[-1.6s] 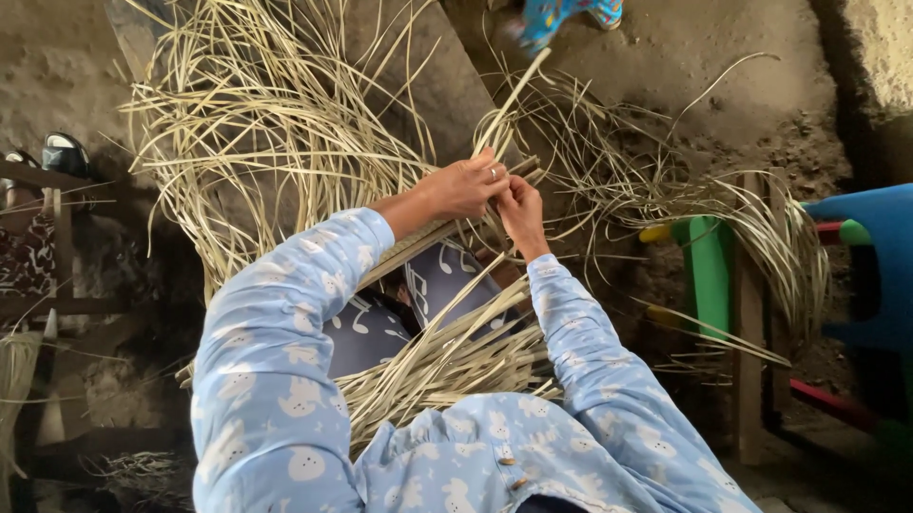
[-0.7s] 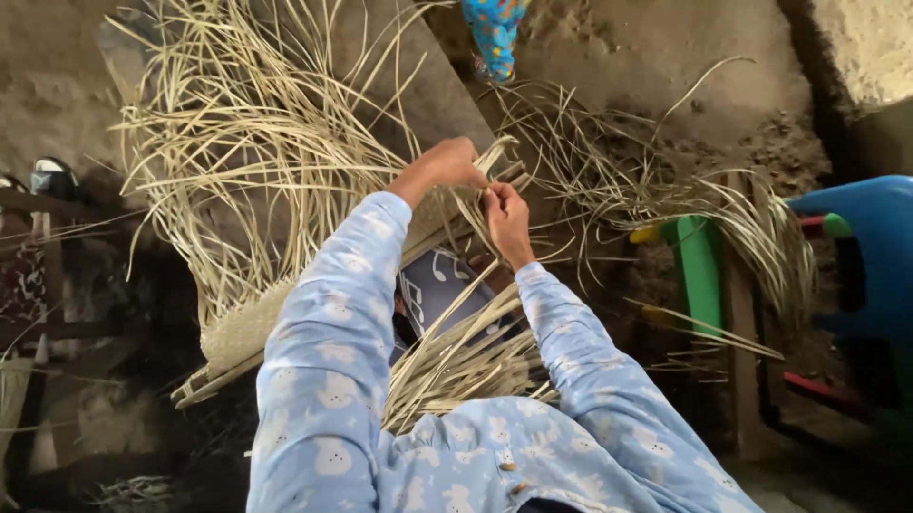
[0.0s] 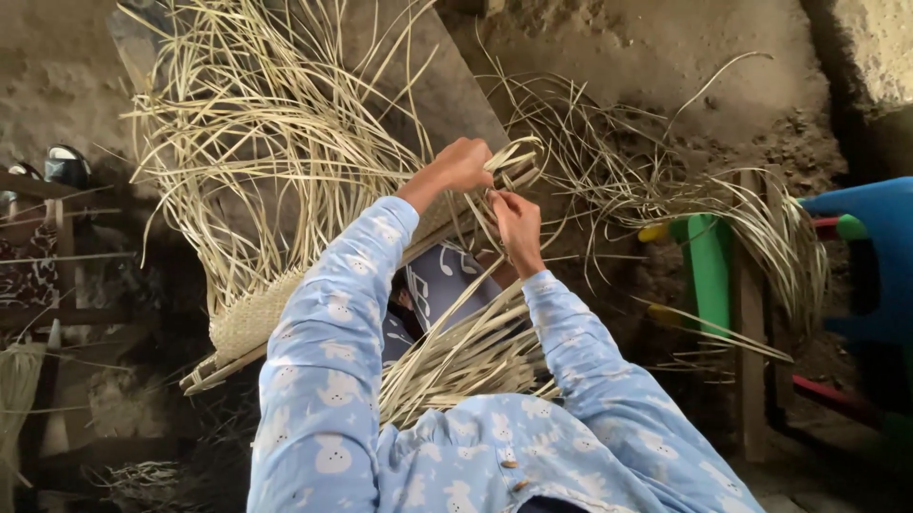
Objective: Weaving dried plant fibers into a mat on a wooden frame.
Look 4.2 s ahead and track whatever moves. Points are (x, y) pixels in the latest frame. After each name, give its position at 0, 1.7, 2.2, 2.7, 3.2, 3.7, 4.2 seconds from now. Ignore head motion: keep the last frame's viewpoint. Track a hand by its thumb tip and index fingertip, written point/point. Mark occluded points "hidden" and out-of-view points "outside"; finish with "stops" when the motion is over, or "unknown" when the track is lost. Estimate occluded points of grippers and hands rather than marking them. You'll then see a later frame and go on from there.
bunch of dried fiber strands: (509, 157) (502, 148) (490, 145) (494, 130) (485, 147) stops
left hand: (489, 182)/(479, 177) (478, 179)/(472, 178) (477, 166)/(474, 172) (482, 162)/(474, 156) (453, 178)/(446, 182) (449, 161)/(449, 175) (446, 165)/(444, 179)

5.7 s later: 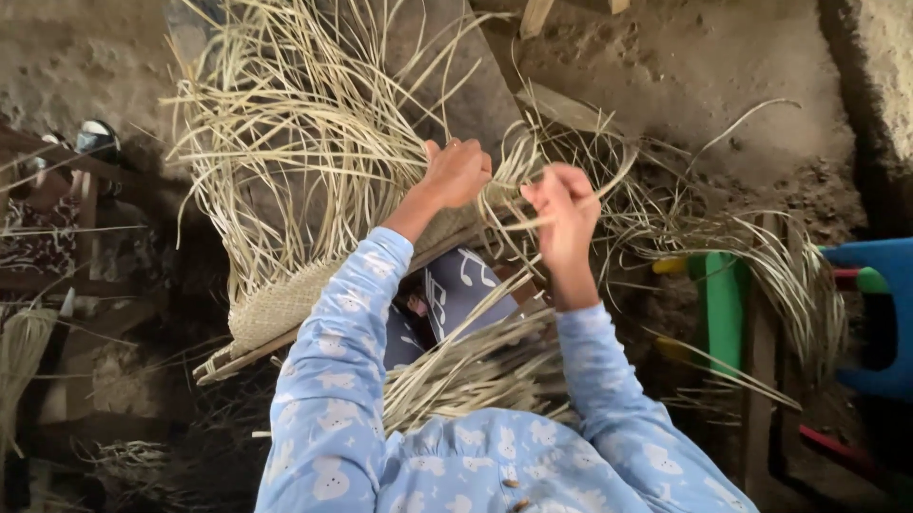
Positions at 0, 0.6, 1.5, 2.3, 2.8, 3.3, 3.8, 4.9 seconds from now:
left hand: (484, 175)/(479, 187) (484, 178)/(473, 192) (479, 181)/(480, 195) (480, 171)/(483, 181) (483, 172)/(483, 178) (481, 175)/(480, 187) (481, 180)/(480, 194) (486, 158)/(484, 167)
right hand: (526, 187)/(535, 188) (489, 198)/(489, 197) (504, 178)/(508, 177) (500, 182)/(498, 174) (492, 193)/(493, 190) (625, 225)/(653, 251) (629, 246)/(634, 236) (467, 231)/(460, 219)

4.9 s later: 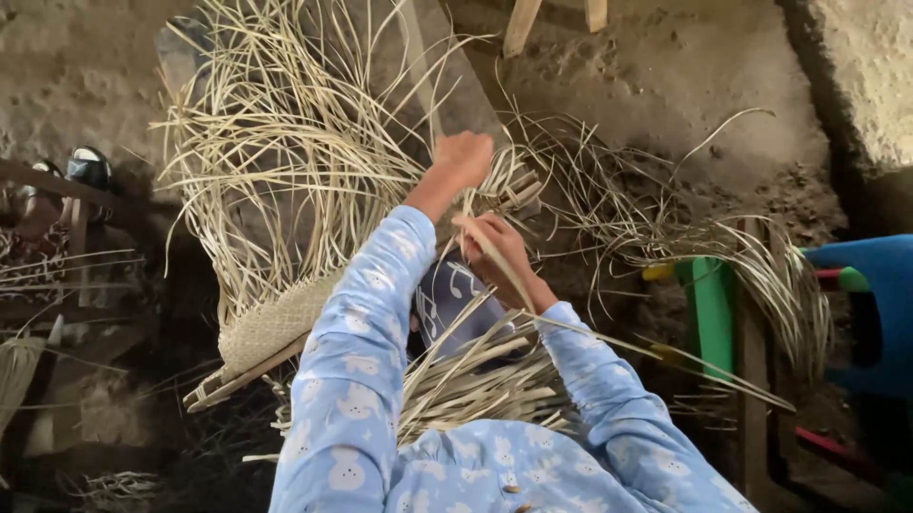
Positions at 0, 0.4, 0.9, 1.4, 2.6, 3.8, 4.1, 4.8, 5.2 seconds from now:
bunch of dried fiber strands: (502, 171) (516, 158) (512, 171) (512, 171) (512, 171) (512, 171) (512, 171) (513, 163) (511, 162)
long dried fiber strip: (478, 235) (527, 186) (672, 138) (610, 157) (565, 159) (501, 151) (502, 151) (491, 172) (484, 172)
left hand: (478, 160)/(476, 169) (500, 166)/(499, 168) (490, 135)/(491, 125) (603, 138)/(610, 145) (565, 159)/(562, 170) (506, 152)/(493, 155) (508, 159)/(493, 157) (494, 172)/(484, 186) (493, 147)/(459, 143)
right hand: (460, 232)/(453, 220) (511, 182)/(507, 173) (747, 135)/(756, 135) (620, 173)/(628, 167) (570, 185)/(567, 180) (460, 232)/(472, 210) (463, 229)/(473, 207) (484, 202)/(485, 201) (478, 203)/(484, 199)

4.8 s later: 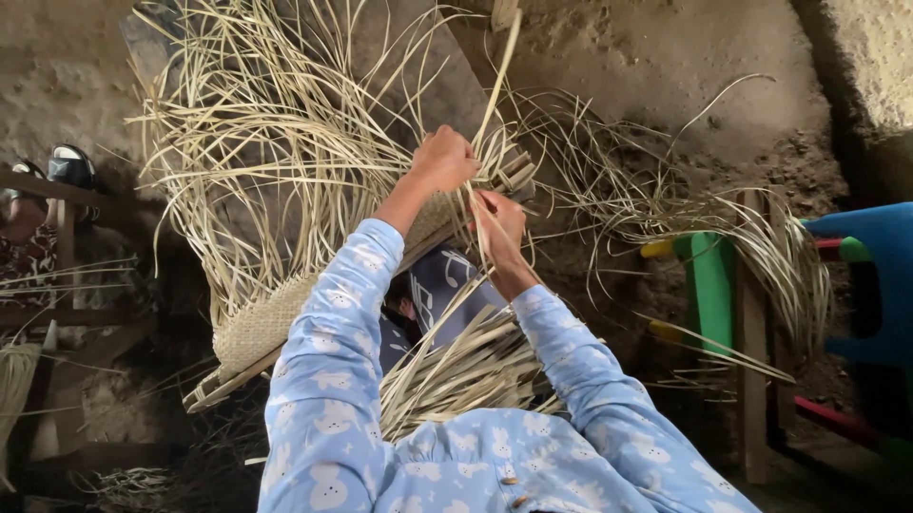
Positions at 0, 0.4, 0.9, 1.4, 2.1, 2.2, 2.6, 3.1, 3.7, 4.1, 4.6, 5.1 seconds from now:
bunch of dried fiber strands: (494, 154) (492, 153) (496, 154) (496, 157) (490, 158) (490, 157) (498, 167) stops
long dried fiber strip: (472, 164) (466, 165) (464, 190) (465, 197) (509, 234) (515, 239) (480, 146) hidden hidden hidden hidden hidden
left hand: (475, 164)/(467, 178) (472, 138)/(438, 137) (465, 171)/(448, 181) (467, 177)/(467, 182) (462, 176)/(460, 189) (465, 177)/(461, 189) (471, 177)/(468, 191) (470, 177)/(464, 191) (468, 180)/(465, 193) (464, 175)/(461, 190) stops
right hand: (468, 195)/(468, 194) (462, 196)/(468, 192) (464, 189)/(470, 187) (470, 187)/(471, 188) (575, 330)/(573, 328) (607, 359)/(600, 350) (644, 343)/(650, 340) (492, 198)/(489, 194) (492, 196)/(492, 200) (494, 207)/(491, 203) (494, 194)/(476, 203) (476, 213)/(477, 209)

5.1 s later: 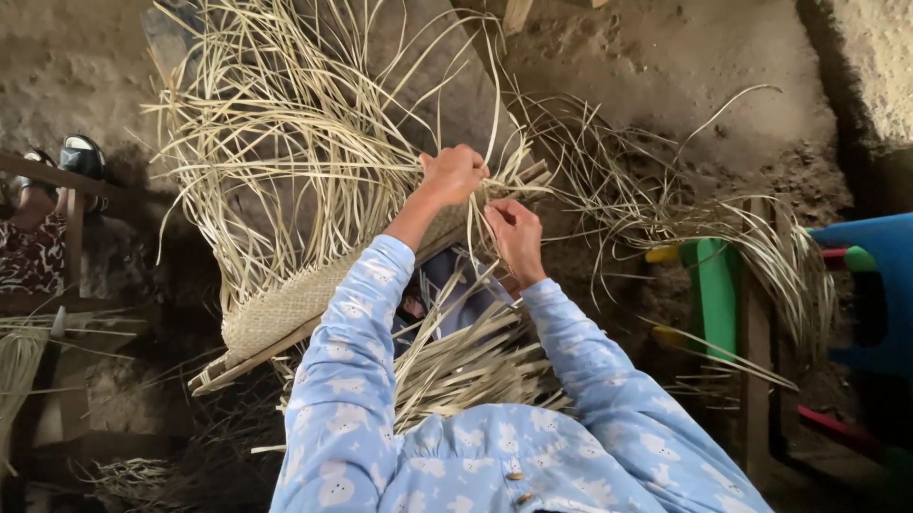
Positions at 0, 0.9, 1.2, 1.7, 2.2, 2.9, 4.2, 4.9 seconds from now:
bunch of dried fiber strands: (506, 168) (508, 164) (508, 152) (505, 141) (503, 162) (511, 163) (514, 135) (499, 129)
left hand: (483, 173)/(476, 189) (478, 181)/(479, 192) (476, 179)/(472, 190) (474, 174)/(471, 190) (480, 176)/(468, 191) (477, 174)/(465, 188) (492, 151)/(491, 158) (469, 171)/(459, 183)
right hand: (487, 214)/(488, 210) (496, 190)/(491, 188) (543, 121)/(536, 121) (494, 166)/(494, 171) (479, 207)/(481, 212) (486, 195)/(482, 202) (494, 167)/(495, 159) (482, 159)/(485, 154)

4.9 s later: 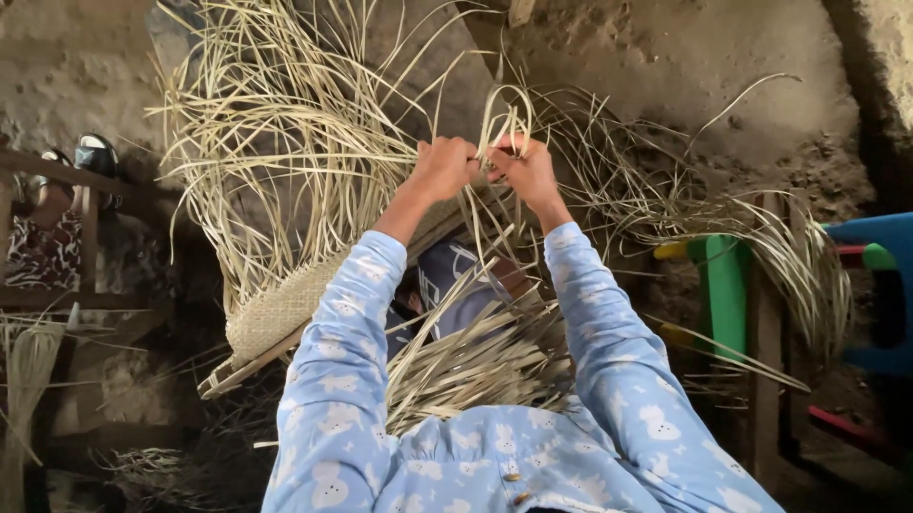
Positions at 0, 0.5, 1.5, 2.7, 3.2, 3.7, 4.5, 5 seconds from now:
bunch of dried fiber strands: (505, 123) (505, 122) (508, 121) (517, 152) (519, 140) (524, 129) (534, 141) (531, 138)
right hand: (488, 153)/(491, 148) (490, 158)/(491, 146) (493, 150)/(495, 147) (492, 179)/(492, 185) (504, 167)/(504, 172) (505, 152)/(507, 152) (508, 167)/(514, 164) (527, 157)/(522, 155)

